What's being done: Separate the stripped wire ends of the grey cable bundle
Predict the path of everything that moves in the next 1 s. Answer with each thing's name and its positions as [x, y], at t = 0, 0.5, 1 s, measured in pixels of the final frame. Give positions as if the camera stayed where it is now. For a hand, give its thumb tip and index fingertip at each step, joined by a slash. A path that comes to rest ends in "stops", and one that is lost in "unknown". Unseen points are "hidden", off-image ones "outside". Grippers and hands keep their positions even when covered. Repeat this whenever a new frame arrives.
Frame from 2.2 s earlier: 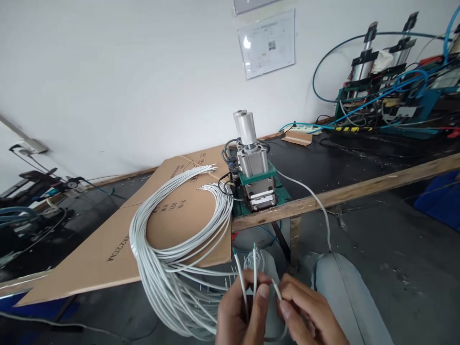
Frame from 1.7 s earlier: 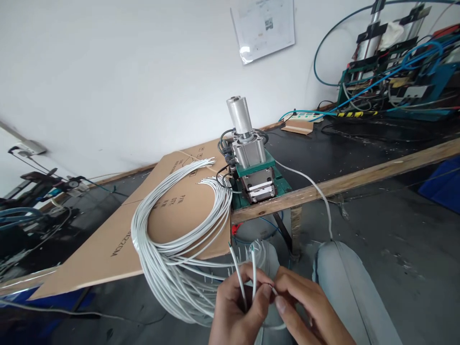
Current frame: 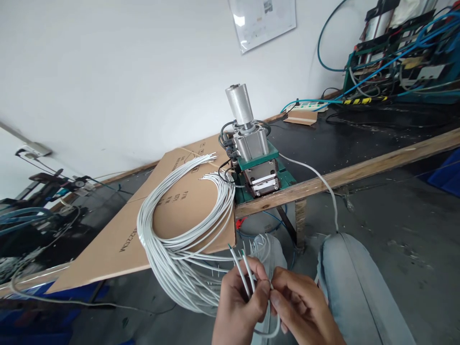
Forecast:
left hand: [270, 275]/[264, 286] [261, 277]/[263, 286] [274, 275]/[267, 288]
right hand: [268, 290]/[271, 318] [269, 288]/[271, 308] [269, 290]/[274, 312]

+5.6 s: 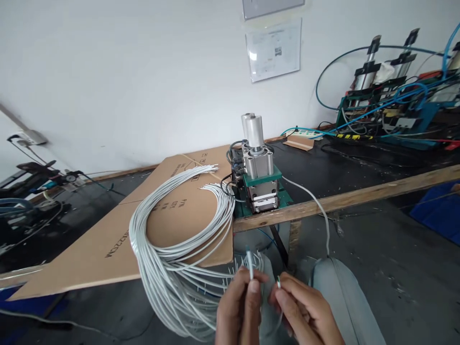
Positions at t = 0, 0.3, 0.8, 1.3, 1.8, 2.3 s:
grey cable with stripped end: [280, 287] [274, 302] [274, 307] [276, 319] [269, 309] [267, 310]
grey cable with stripped end: [251, 267] [235, 280] [231, 284] [239, 283] [229, 300] [229, 302]
left hand: [261, 279]/[271, 288] [275, 291]/[277, 302] [270, 296]/[272, 309] [268, 313]/[265, 321] [262, 295]/[264, 313] [256, 297]/[260, 314]
right hand: [282, 287]/[274, 314] [281, 311]/[271, 333] [274, 305]/[273, 334] [276, 314]/[276, 344] [265, 305]/outside [262, 305]/outside

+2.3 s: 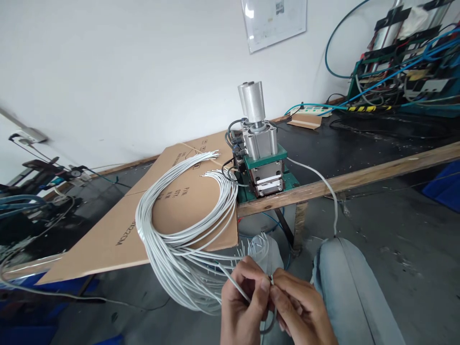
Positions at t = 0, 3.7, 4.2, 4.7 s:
grey cable with stripped end: [273, 289] [285, 223] hidden hidden
grey cable with stripped end: [234, 283] hidden hidden [285, 264]
right hand: [268, 285]/[278, 324] [284, 247]/[275, 227] unknown

